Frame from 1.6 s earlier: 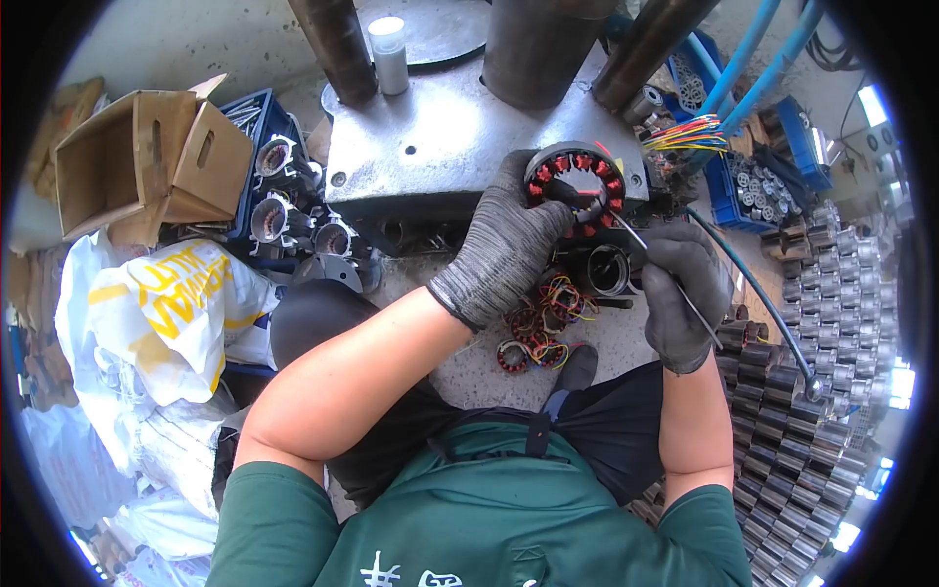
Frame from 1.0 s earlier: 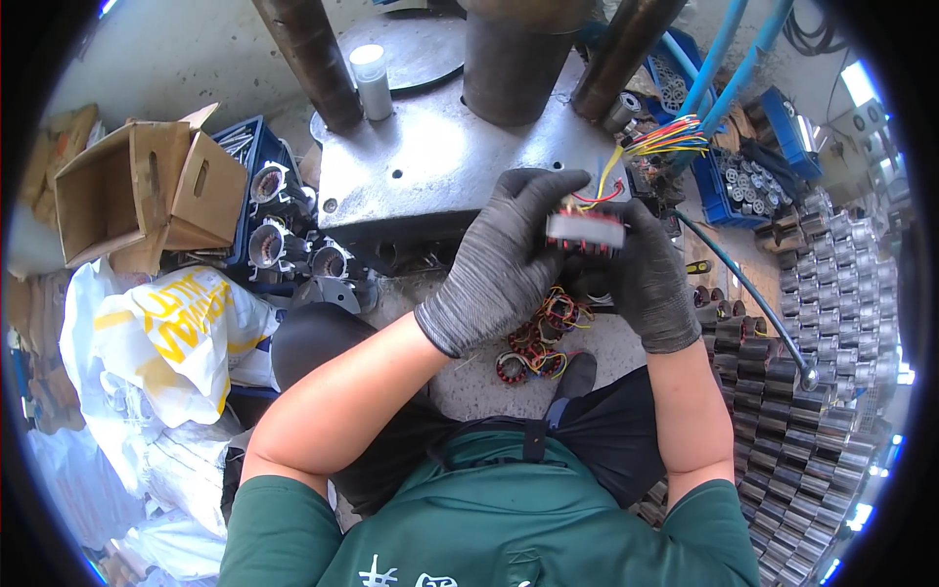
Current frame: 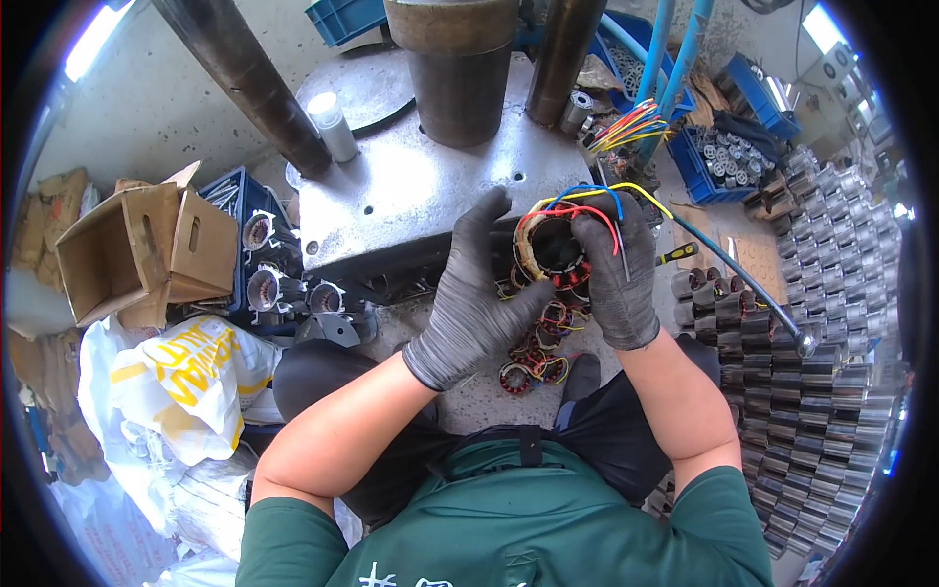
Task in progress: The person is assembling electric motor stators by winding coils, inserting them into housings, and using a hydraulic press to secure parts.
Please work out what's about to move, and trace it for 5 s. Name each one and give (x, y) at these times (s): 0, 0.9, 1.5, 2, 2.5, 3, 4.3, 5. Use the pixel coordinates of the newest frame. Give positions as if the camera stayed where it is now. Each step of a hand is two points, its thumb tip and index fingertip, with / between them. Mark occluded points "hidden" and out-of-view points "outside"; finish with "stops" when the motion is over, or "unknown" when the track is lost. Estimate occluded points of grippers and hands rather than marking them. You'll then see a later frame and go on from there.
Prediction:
wound stator with coloured lead wires: (556, 247) (499, 206) (497, 209) (495, 213) (507, 209) (508, 215) stops
thin metal rod tool: (624, 252) (600, 284) (587, 289) (580, 286) (614, 260) (617, 261) (614, 277) (590, 278)
left hand: (546, 285)/(508, 192) (488, 228)/(479, 188) (483, 234)/(481, 199) (477, 235)/(486, 200) (502, 211)/(485, 180) (506, 214)/(485, 184) (511, 219)/(481, 189) (535, 256)/(486, 202)
right hand: (580, 219)/(575, 203) (595, 284)/(578, 268) (570, 278)/(554, 266) (586, 289)/(555, 285) (611, 261)/(587, 250) (614, 259)/(591, 241) (600, 277)/(586, 267) (573, 265)/(564, 250)

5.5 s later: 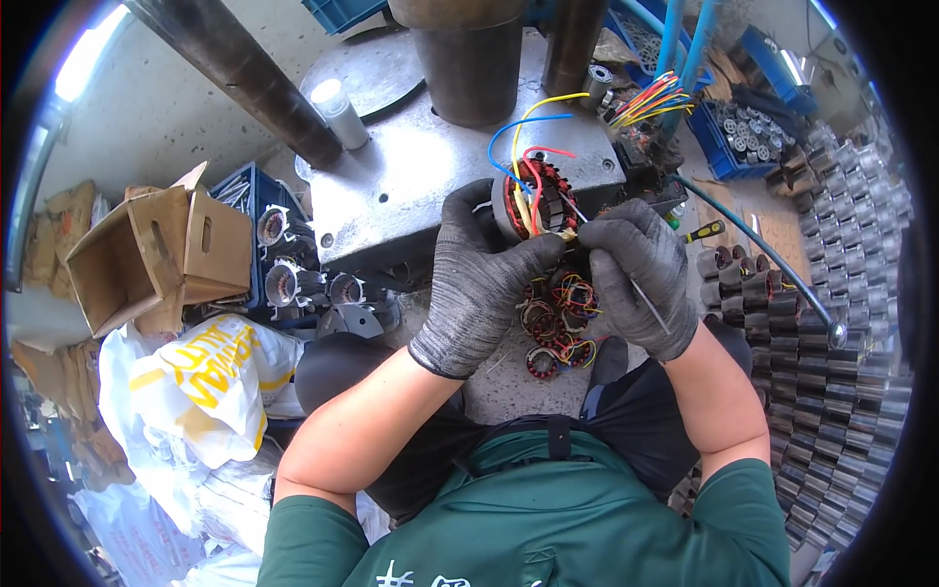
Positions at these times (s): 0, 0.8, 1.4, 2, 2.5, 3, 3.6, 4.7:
wound stator with coloured lead wires: (534, 204) (484, 195) (503, 198) (564, 227) (567, 226) (576, 223) (566, 232) (532, 211)
thin metal rod tool: (619, 266) (617, 210) hidden hidden hidden hidden hidden hidden
left hand: (559, 239)/(500, 188) (504, 204)/(478, 188) (490, 212)/(502, 171) (537, 221)/(527, 189) (539, 233)/(557, 209) (565, 240)/(549, 180) (545, 229)/(526, 194) (567, 268)/(551, 209)
right hand: (598, 251)/(590, 235) (594, 197)/(597, 166) (575, 156)/(556, 131) (599, 212)/(549, 192) (590, 216)/(547, 201) (583, 256)/(555, 185) (555, 303)/(566, 177) (619, 202)/(594, 159)

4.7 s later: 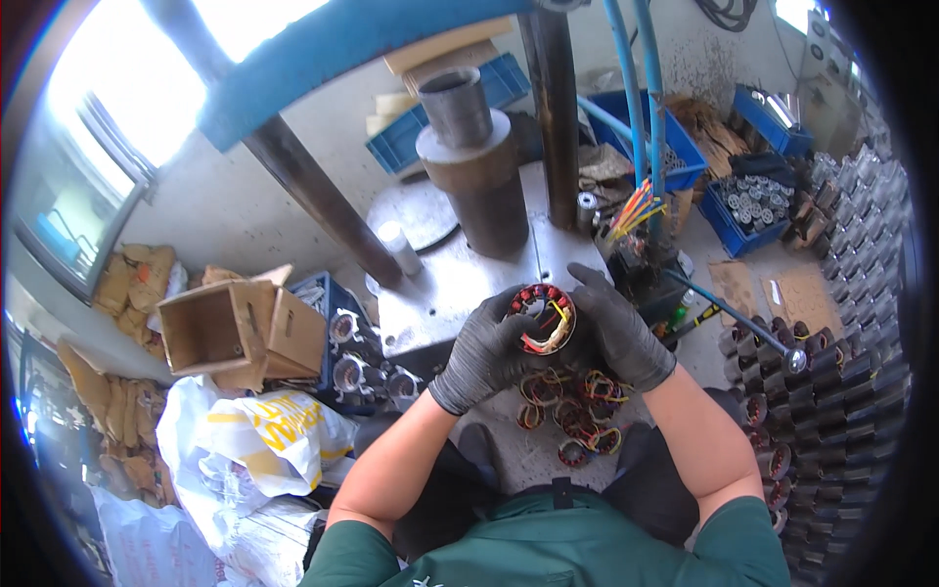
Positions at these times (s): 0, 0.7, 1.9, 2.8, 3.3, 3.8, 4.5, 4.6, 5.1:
wound stator with coloured lead wires: (541, 318) (449, 65) (443, 94) hidden hidden (443, 94) stops
shiny steel motor housing sleeve: hidden hidden hidden hidden (386, 548) (418, 504) (351, 234) (341, 166) (389, 58)
blue press lever with metal ball knob: (732, 311) (732, 311) (732, 311) (719, 308) (711, 306) (702, 240) (708, 241) (710, 246) (710, 251)
left hand: (548, 354)/(539, 314) (472, 75)/(436, 61) (437, 74)/(439, 86) (404, 491)/(403, 489) (414, 539)/(386, 540) (402, 497)/(405, 496) (318, 243)/(344, 210) (315, 170)/(342, 148) (383, 35)/(372, 38)
right hand: (577, 303)/(570, 274) (536, 328)/(522, 316) (527, 397)/(516, 356) (789, 327)/(796, 287) (796, 291)/(799, 271) (772, 162)/(782, 156) (757, 179)/(783, 174) stops

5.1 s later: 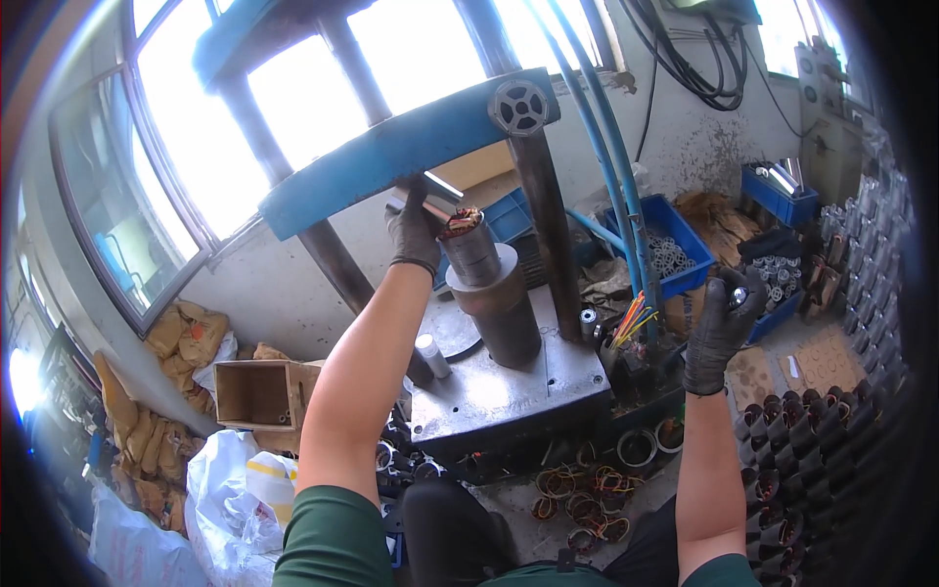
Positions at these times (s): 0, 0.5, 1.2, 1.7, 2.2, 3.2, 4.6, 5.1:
shiny steel motor housing sleeve: (427, 200) (452, 196) (452, 198) (469, 197) (463, 199) (465, 198) (472, 203) (471, 213)
blue press lever with metal ball knob: (681, 348) (712, 345) (709, 360) (710, 408) (704, 415) stops
left hand: (422, 182)/(414, 180) (468, 188)/(438, 179) (474, 208)/(440, 203) (487, 233)/(465, 219) (489, 233)/(460, 224) (496, 236)/(463, 219) (503, 237)/(460, 210) (495, 234)/(461, 214)
right hand: (719, 281)/(747, 265) (744, 275)/(736, 270) (725, 313)/(720, 302) (714, 477)/(718, 463) (709, 493)/(721, 489) (715, 496)/(715, 490) (703, 491)/(718, 487) (704, 487)/(720, 484)

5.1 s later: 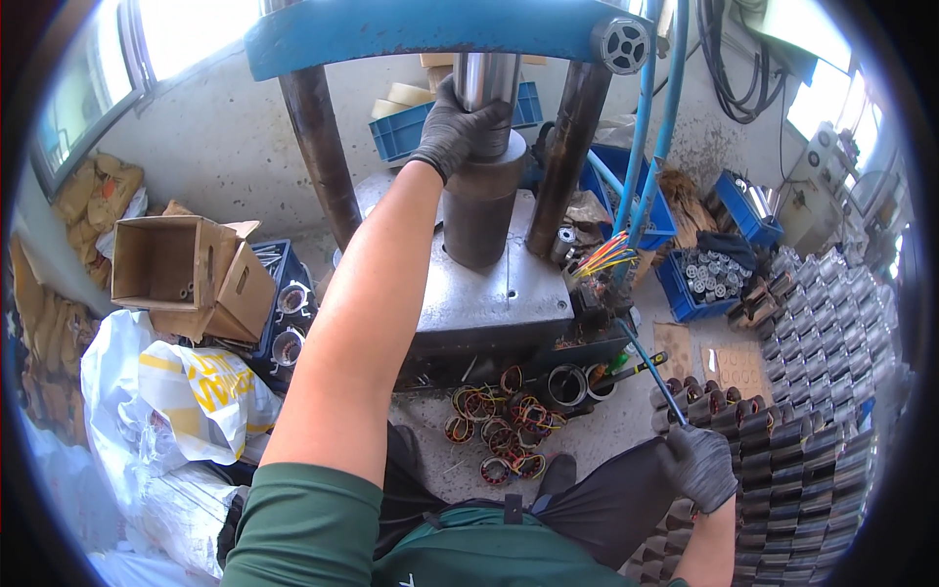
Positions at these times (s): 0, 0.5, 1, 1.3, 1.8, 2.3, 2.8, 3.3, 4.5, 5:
shiny steel motor housing sleeve: (486, 81) (485, 89) (488, 91) (489, 91) (489, 92) (487, 92) (485, 95) (492, 103) (411, 233) (427, 243)
cylindrical steel press mandrel: (490, 141) (489, 142) (491, 143) (491, 142) (492, 140) (489, 140) (488, 141) (493, 157) (440, 278) (456, 284)
blue press lever with metal ball knob: (656, 376) (663, 367) (664, 371) (663, 370) (663, 368) (662, 365) (691, 326) (693, 282) (677, 355) (677, 355)
left hand: (512, 112)/(468, 79) (505, 108)/(472, 94) (508, 111)/(472, 96) (509, 113)/(473, 99) (508, 113)/(474, 102) (508, 112)/(473, 102) (516, 115)/(469, 80) (522, 138)/(467, 100) (424, 247)/(426, 221) (422, 255)/(426, 226)
right hand: (661, 448)/(675, 447) (678, 436)/(678, 427) (680, 441)/(677, 427) (681, 442)/(678, 426) (684, 438)/(678, 422) (687, 434)/(678, 426) (735, 292)/(737, 286) (717, 197)/(725, 176) (422, 308)/(462, 222) (438, 321)/(461, 235)

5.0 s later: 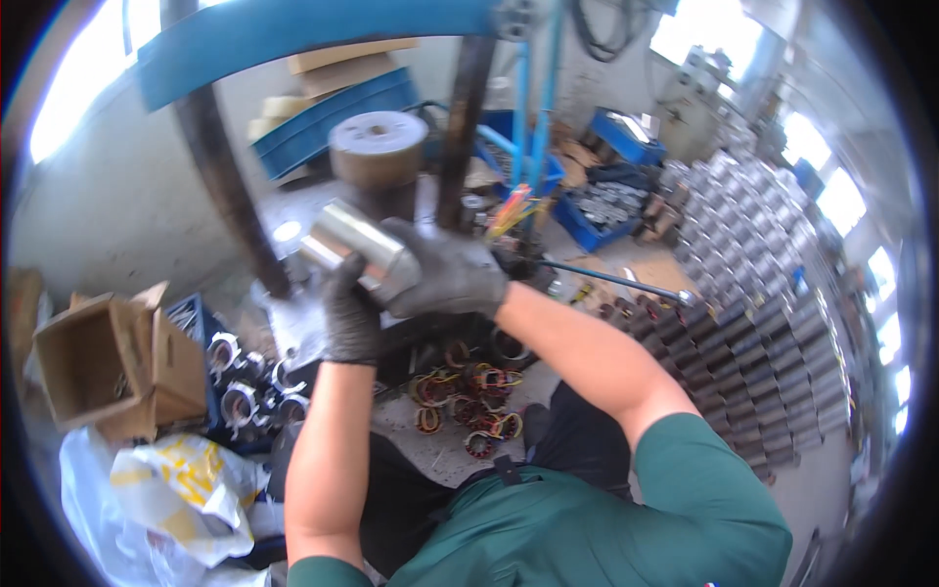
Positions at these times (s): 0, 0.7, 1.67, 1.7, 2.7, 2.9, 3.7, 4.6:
wound stator with coloured lead wires: hidden hidden hidden hidden (610, 411) (613, 440) hidden hidden
shiny steel motor housing sleeve: (352, 247) (250, 248) (322, 259) (319, 262) (607, 412) (610, 441) hidden hidden
cylindrical steel press mandrel: (396, 277) (400, 254) (383, 112) stops
left hand: (354, 259)/(342, 231) (244, 260)/(272, 235) (342, 255)/(334, 232) (340, 261)/(330, 235) (424, 374)/(438, 345) (429, 383)/(441, 356) (423, 390)/(425, 366) (434, 431)/(430, 424)
right hand: (390, 319)/(381, 229) (389, 300)/(393, 218) (389, 170)/(422, 149) (381, 198)/(401, 189) (610, 422)/(606, 423) (614, 447)/(614, 446) (636, 352)/(632, 351) (491, 326)/(487, 316)

